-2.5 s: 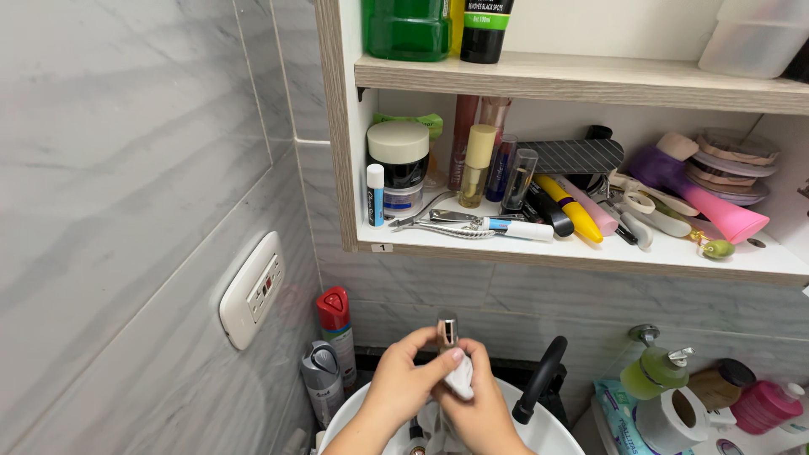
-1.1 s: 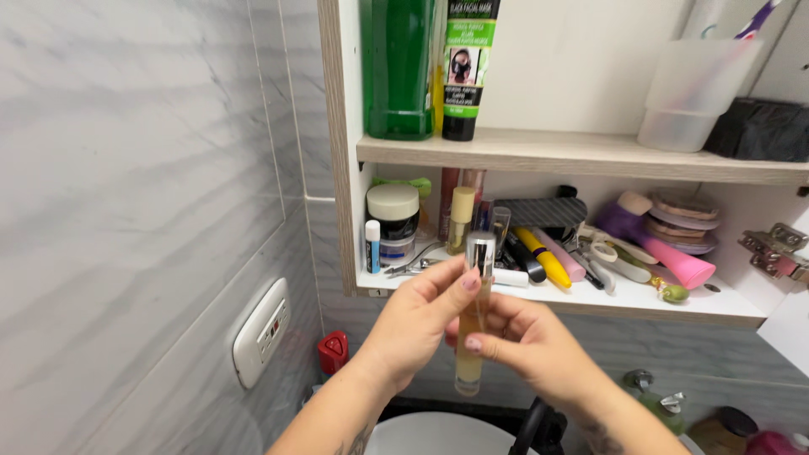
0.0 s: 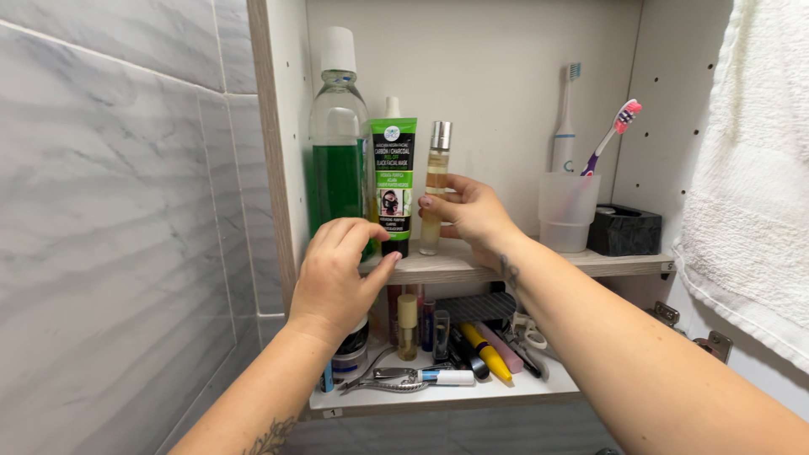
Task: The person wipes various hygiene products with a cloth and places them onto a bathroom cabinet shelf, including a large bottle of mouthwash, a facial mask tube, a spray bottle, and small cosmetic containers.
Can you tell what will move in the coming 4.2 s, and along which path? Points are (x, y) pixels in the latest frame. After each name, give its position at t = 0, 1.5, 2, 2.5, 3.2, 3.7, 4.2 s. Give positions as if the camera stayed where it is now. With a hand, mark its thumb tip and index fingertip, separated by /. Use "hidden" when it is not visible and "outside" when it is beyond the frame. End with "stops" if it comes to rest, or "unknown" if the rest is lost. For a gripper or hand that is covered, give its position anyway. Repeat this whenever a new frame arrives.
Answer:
slim glass perfume bottle with silver cap: (435, 187) (421, 185) (420, 185) (418, 212) stops
left hand: (393, 258)/(382, 239) (401, 267)/(390, 253) (403, 268)/(389, 256) (404, 273)/(393, 259) outside outside outside
right hand: (424, 199)/(423, 184) (417, 229)/(423, 215) (421, 232)/(429, 215) (449, 202)/(458, 183) outside outside outside

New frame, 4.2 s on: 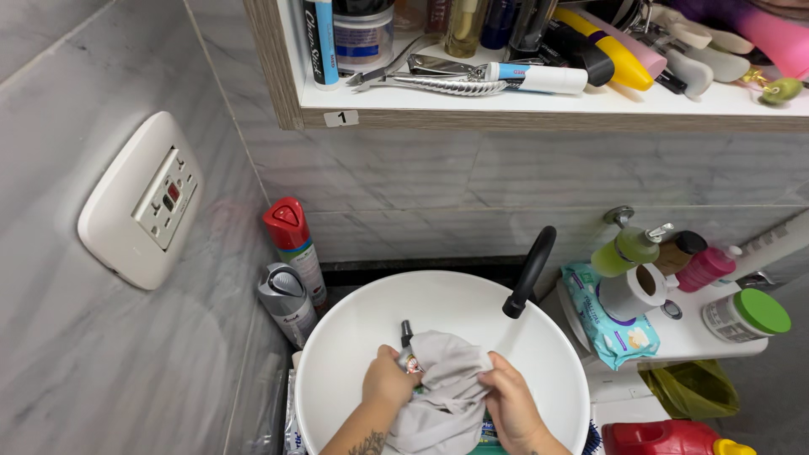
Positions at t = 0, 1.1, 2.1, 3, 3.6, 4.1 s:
light grey cloth: (442, 392) (429, 346) (435, 382) outside stops
OFF! repellent spray bottle: (410, 361) (406, 325) (442, 317) (611, 232) hidden hidden
left hand: (420, 377)/(393, 356) (401, 320)/(397, 299) (433, 309)/(423, 269) (607, 176)/(550, 116) unknown
right hand: (483, 376)/(465, 360) (419, 370)/(439, 320) (460, 358)/(456, 342) (543, 282)/(529, 187) unknown

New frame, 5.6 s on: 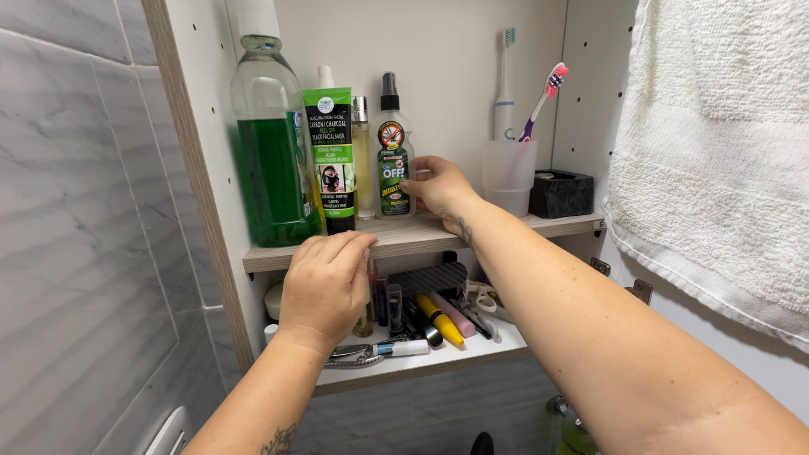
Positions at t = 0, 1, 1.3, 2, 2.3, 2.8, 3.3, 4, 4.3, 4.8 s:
left hand: (364, 255)/(371, 238) (366, 254)/(372, 241) (384, 317)/(390, 295) outside outside outside outside outside outside outside
right hand: (402, 183)/(405, 168) (416, 169)/(445, 141) (420, 312)/(428, 285) outside outside outside outside outside outside outside

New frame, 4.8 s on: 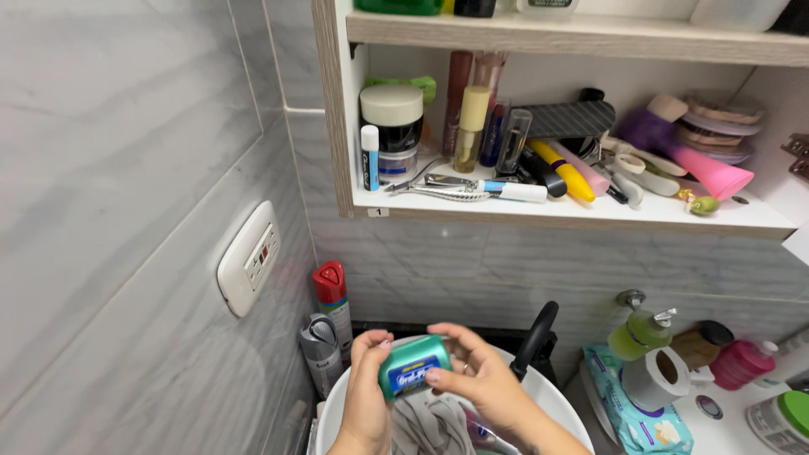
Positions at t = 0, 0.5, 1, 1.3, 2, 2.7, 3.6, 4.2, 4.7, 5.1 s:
light grey cloth: (427, 426) (427, 426) (427, 426) (427, 426) (427, 426) (427, 426) (427, 426) (422, 431) (406, 391) (389, 384)
teal Oral-Plus dental floss container: (415, 367) (531, 221) (750, 10) (715, 10) (669, 10) (667, 8) (689, 4) stops
mint green pump bottle: hidden hidden hidden hidden hidden hidden hidden outside (464, 442) (412, 405)
left hand: (379, 346)/(386, 337) (494, 228)/(486, 191) (790, 7)/outside (796, 31)/outside (692, 37)/(640, 22) (698, 38)/(636, 8) (631, 289)/(641, 252) outside/(422, 443) (391, 363)/(391, 347) (424, 437)/(416, 378)
right hand: (431, 375)/(427, 330) (560, 262)/(570, 196) (768, 24)/outside (727, 24)/outside (714, 39)/(731, 16) (723, 39)/outside (597, 284)/(605, 241) outside/(470, 438) outside/(463, 418) (434, 420)/(421, 355)

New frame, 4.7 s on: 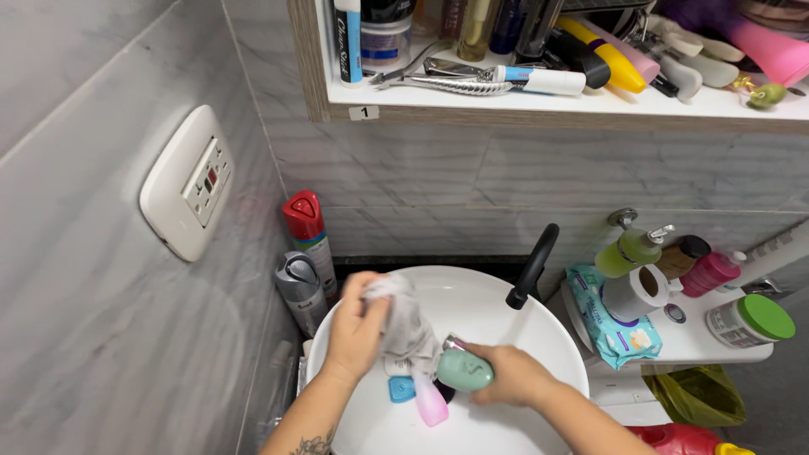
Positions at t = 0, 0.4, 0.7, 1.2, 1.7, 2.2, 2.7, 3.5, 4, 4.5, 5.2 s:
light grey cloth: (403, 326) (383, 320) (411, 363) (437, 315) (453, 261) (469, 298) hidden hidden hidden hidden hidden
mint green pump bottle: (463, 369) (408, 339) (389, 324) (389, 305) (434, 317) (443, 307) (460, 324) (574, 112) outside outside outside
left hand: (385, 299)/(383, 281) (428, 372)/(413, 311) (394, 307)/(395, 306) (355, 281)/(383, 278) (400, 272)/(442, 271) (413, 270)/(403, 268) (471, 301)/(463, 293) (630, 65)/(578, 30) unknown
right hand: (476, 402)/(463, 347) (438, 354)/(421, 287) (419, 355)/(433, 325) (460, 320)/(452, 306) (452, 277)/(455, 237) (479, 275)/(448, 267) (448, 299)/(436, 303) (594, 152)/(566, 84) unknown

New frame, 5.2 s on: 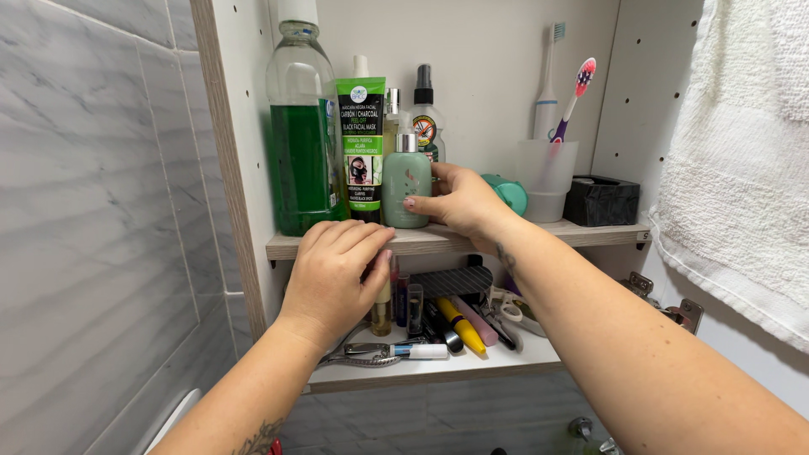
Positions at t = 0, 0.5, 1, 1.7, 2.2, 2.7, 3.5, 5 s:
mint green pump bottle: (407, 185) (408, 201) stops
left hand: (387, 253)/(390, 233) (383, 265)/(388, 239) (411, 448)/(412, 413) outside outside outside outside outside/(366, 433)
right hand: (406, 204)/(411, 175) (413, 184)/(446, 166) (434, 398)/(439, 386) outside outside outside outside outside

